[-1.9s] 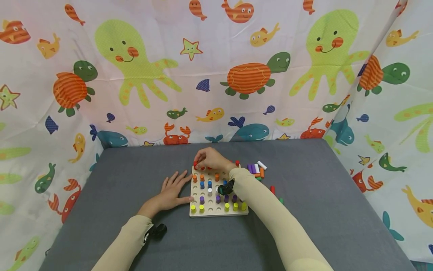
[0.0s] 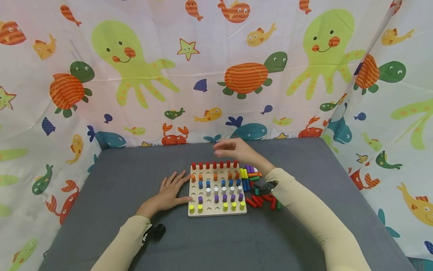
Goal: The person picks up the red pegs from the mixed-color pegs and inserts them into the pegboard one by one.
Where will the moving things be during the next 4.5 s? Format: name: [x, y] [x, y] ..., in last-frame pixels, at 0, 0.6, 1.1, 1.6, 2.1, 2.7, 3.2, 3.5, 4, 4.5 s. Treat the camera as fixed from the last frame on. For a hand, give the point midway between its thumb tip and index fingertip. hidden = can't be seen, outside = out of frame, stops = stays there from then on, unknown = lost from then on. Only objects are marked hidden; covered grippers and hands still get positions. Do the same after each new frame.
right hand: [217, 151] [240, 158] [261, 169] [269, 182] [268, 186] [267, 188] [267, 187] [265, 187] [266, 186] [266, 182]

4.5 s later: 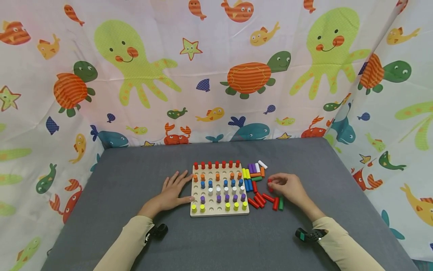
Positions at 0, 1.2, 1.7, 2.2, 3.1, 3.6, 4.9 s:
red peg: [270, 182] [247, 165] [241, 164] [240, 164] [239, 168] stops
right hand: [269, 182] [246, 166] [242, 165] [240, 165] [241, 166] [252, 170] [256, 184]

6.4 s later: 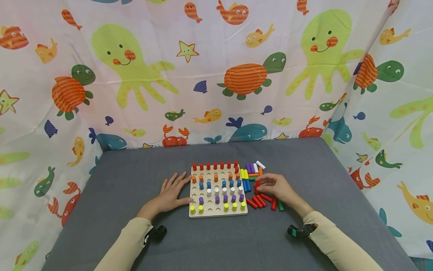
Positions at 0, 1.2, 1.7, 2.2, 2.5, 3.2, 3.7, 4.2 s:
red peg: [257, 186] [243, 169] [238, 162] [233, 163] [231, 163] [231, 165] stops
right hand: [257, 184] [244, 167] [237, 163] [233, 164] [232, 163] [232, 165] stops

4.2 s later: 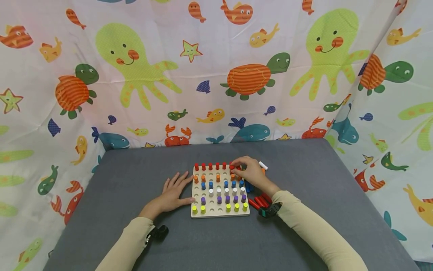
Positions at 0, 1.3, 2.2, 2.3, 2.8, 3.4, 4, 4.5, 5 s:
red peg: [267, 198] [267, 198] [267, 198] [267, 198] [266, 197] [265, 195] [261, 189] [254, 177] [243, 167]
right hand: [233, 167] [235, 163] [256, 181] [259, 183] [264, 194] [265, 195] [260, 186] [254, 176] [244, 166]

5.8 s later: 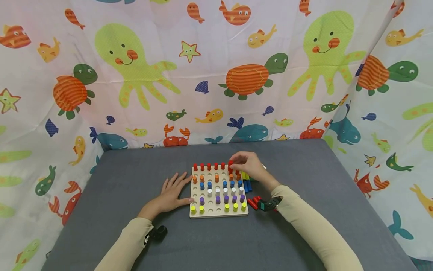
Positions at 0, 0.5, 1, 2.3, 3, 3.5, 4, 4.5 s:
red peg: [231, 163] [226, 163] [224, 165] [223, 169] stops
right hand: [231, 163] [227, 164] [224, 165] [224, 169] [225, 170] [228, 165] [246, 167] [257, 188]

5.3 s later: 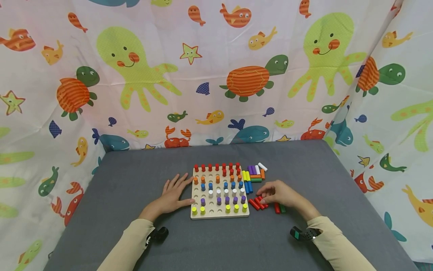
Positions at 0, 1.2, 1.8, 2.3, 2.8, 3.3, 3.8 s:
red peg: [262, 202] [263, 196] [258, 188] [244, 174] [231, 165] [225, 163] [220, 164]
right hand: [259, 197] [261, 193] [256, 185] [245, 172] [231, 166] [226, 163] [222, 165]

